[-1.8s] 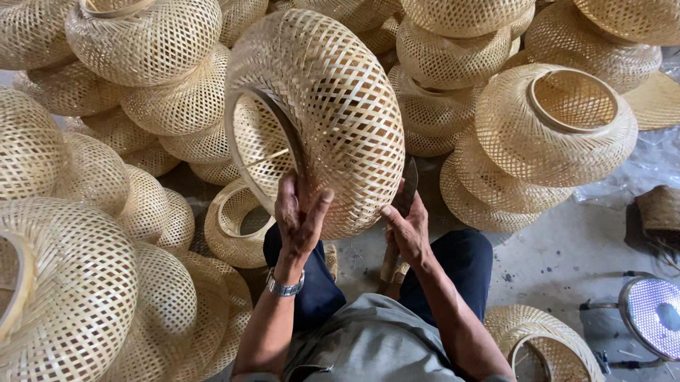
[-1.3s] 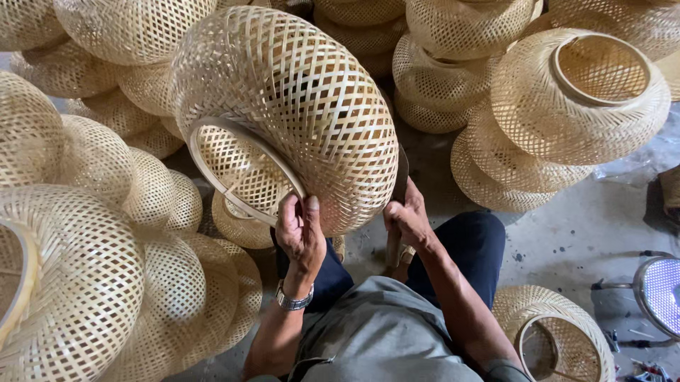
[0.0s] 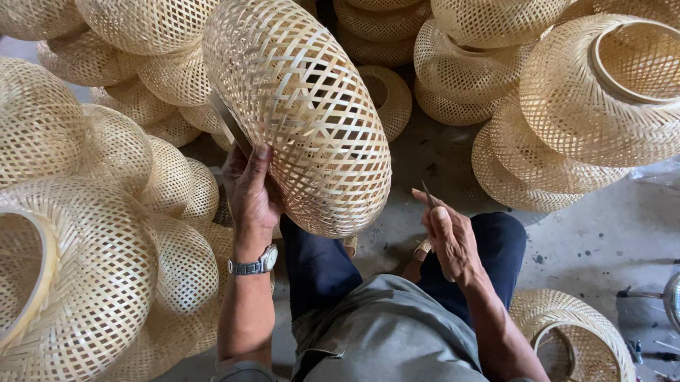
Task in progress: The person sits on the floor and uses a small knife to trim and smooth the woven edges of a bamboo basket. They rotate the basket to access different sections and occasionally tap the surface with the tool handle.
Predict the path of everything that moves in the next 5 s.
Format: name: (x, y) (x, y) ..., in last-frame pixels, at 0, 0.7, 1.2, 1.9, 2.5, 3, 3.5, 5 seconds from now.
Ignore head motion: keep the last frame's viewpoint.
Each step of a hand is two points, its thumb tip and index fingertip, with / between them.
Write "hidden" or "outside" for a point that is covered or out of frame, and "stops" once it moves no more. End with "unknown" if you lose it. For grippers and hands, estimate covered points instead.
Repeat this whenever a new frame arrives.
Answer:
round woven bamboo basket: (297, 115) (283, 113) (271, 110) (267, 111) (273, 101) (263, 98) (257, 95) (278, 104)
small knife with wooden handle: (440, 233) (402, 225) (375, 214) (381, 212) (386, 210) (386, 208) (384, 193) (389, 200)
left hand: (259, 152)/(260, 123) (262, 149)/(263, 128) (281, 153)/(277, 154) (293, 148)/(284, 163) (282, 159)/(265, 138) (286, 164)/(265, 142) (296, 169)/(276, 153) (302, 153)/(290, 149)
right hand: (437, 208)/(418, 193) (396, 227)/(395, 197) (363, 215)/(380, 164) (336, 254)/(323, 222) (372, 218)/(401, 160) (371, 215)/(402, 159) (373, 205)/(390, 154) (377, 206)/(390, 170)

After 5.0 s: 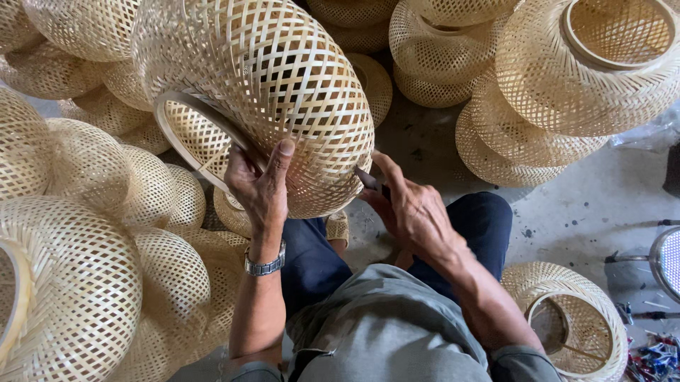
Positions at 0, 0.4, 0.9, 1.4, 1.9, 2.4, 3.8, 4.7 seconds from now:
round woven bamboo basket: (255, 101) (247, 101) (275, 105) (277, 98) (271, 94) (271, 97) (258, 101) (256, 100)
small knife with wooden handle: (377, 188) (397, 204) (417, 221) (387, 195) (387, 186) hidden (376, 181) (377, 182)
left hand: (285, 149)/(274, 146) (289, 142)/(276, 141) (269, 144)/(270, 139) (280, 143)/(269, 133) (282, 151)/(269, 135) (296, 148)/(284, 158) (307, 152)/(288, 142) (305, 151)/(289, 147)
right hand: (366, 195)/(375, 158) (352, 201)/(350, 165) (397, 191)/(418, 150) (374, 200)/(399, 141) (374, 195)/(400, 135) (374, 184)/(378, 152) (363, 186)/(375, 140) (363, 185)/(388, 134)

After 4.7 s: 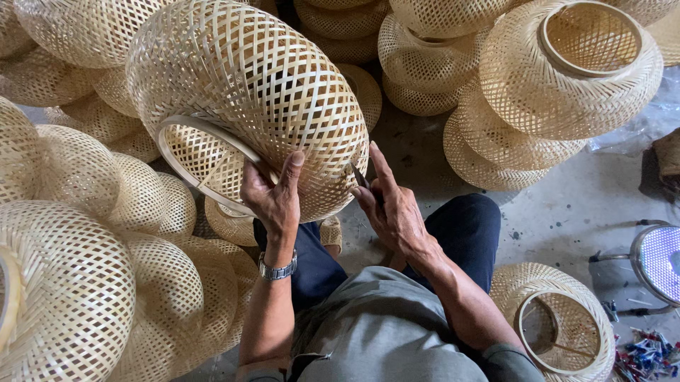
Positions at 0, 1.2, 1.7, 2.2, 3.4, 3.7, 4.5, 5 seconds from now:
round woven bamboo basket: (249, 109) (254, 114) (255, 110) (251, 109) (262, 113) (266, 115) (268, 115) (271, 134)
small knife with wooden handle: (369, 189) (354, 207) (365, 191) (360, 182) (364, 188) (353, 183) (415, 251) (405, 215)
left hand: (298, 159)/(281, 155) (299, 157)/(286, 155) (304, 156)/(291, 171) (308, 157)/(292, 164) (312, 157)/(299, 156) (318, 157)/(304, 160) (296, 153)/(293, 165) (287, 172)/(289, 199)
right hand: (355, 192)/(379, 142) (348, 217)/(354, 172) (355, 195)/(376, 144) (350, 192)/(360, 146) (354, 194)/(359, 146) (348, 194)/(343, 156) (390, 190)/(384, 184) (360, 205)/(381, 128)

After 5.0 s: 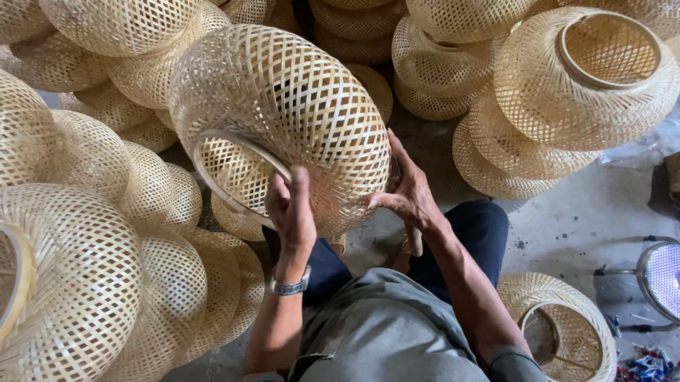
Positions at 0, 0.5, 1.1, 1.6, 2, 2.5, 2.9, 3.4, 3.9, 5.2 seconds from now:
round woven bamboo basket: (279, 129) (274, 133) (276, 135) (273, 137) (277, 136) (280, 133) (283, 128) (285, 128) (288, 128) (252, 145)
small knife with wooden handle: (409, 218) (412, 213) (418, 216) (420, 218) (419, 217) (419, 218) (420, 191) (424, 214) (432, 211) (369, 193)
left hand: (294, 169)/(294, 196) (306, 187)/(313, 190) (335, 168)/(343, 174) (335, 168)/(344, 178) (321, 183)/(331, 192) (288, 218)/(301, 220) (351, 193)/(339, 178) (361, 193)/(349, 178) (365, 195)/(352, 178) (340, 178)/(339, 177)
right hand: (365, 205)/(390, 129) (376, 201)/(386, 130) (377, 209)/(390, 132) (379, 214)/(391, 133) (379, 207)/(392, 131) (379, 206)/(392, 130) (412, 179)/(417, 136) (375, 200)/(383, 153) (385, 190)/(376, 159) (357, 190)/(368, 146)

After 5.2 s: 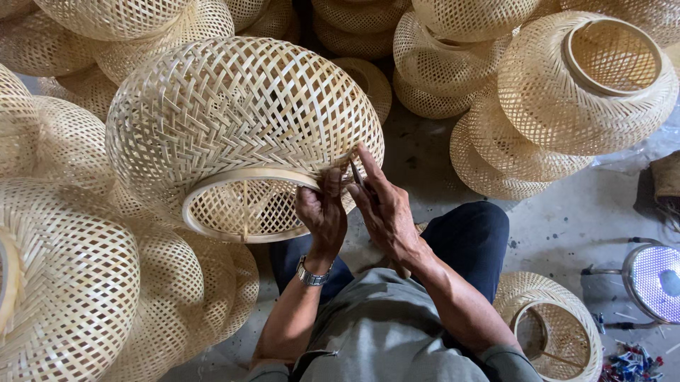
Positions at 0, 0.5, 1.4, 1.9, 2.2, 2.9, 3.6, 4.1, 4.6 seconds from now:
round woven bamboo basket: (245, 138) (245, 139) (255, 109) (297, 107) (295, 95) (264, 85) (270, 100) (266, 112) (274, 132)
small knife with wooden handle: (364, 191) (383, 216) (407, 247) (432, 222) (415, 204) (436, 203) (442, 199) (409, 200) (399, 209)
left hand: (335, 174)/(334, 173) (333, 172)/(333, 169) (260, 153)/(267, 176) (291, 161)/(288, 168) (354, 178)/(329, 146) (372, 197)/(344, 160) (364, 186)/(332, 155) (342, 210)/(316, 188) (332, 223)/(308, 214)
right hand: (352, 188)/(365, 143) (354, 180)/(358, 147) (396, 197)/(388, 198) (433, 180)/(419, 163) (398, 212)/(400, 161) (374, 202)/(360, 151) (438, 131)/(431, 151) (390, 185)/(386, 127) (374, 199)/(377, 146)

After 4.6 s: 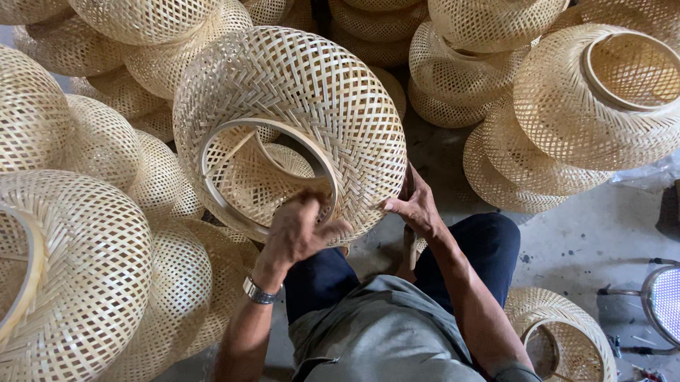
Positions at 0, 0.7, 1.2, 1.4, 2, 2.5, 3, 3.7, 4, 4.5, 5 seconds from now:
round woven bamboo basket: (289, 136) (291, 138) (308, 132) (309, 133) (306, 131) (313, 126) (319, 122) (332, 114) (330, 117) (318, 124) (296, 125)
small knife with wooden handle: (410, 218) (411, 220) (425, 215) (425, 205) (424, 205) (430, 202) (436, 198) (445, 193) (443, 193) (434, 196) (440, 159)
left hand: (342, 228)/(319, 218) (325, 147)/(316, 164) (333, 126)/(313, 115) (337, 124)/(325, 128) (312, 132)/(314, 151) (341, 118)/(337, 129) (324, 102)/(332, 113) (361, 84)/(352, 79) (339, 86)/(326, 86) (318, 114)/(323, 103) (322, 113)/(325, 113)
right hand: (385, 206)/(390, 154) (385, 206)/(392, 152) (402, 195)/(402, 152) (400, 194)/(404, 149) (401, 192)/(402, 145) (407, 185)/(406, 147) (414, 177)/(414, 153) (424, 169)/(424, 138) (422, 171)/(421, 136) (410, 175)/(412, 146) (438, 160)/(445, 122)

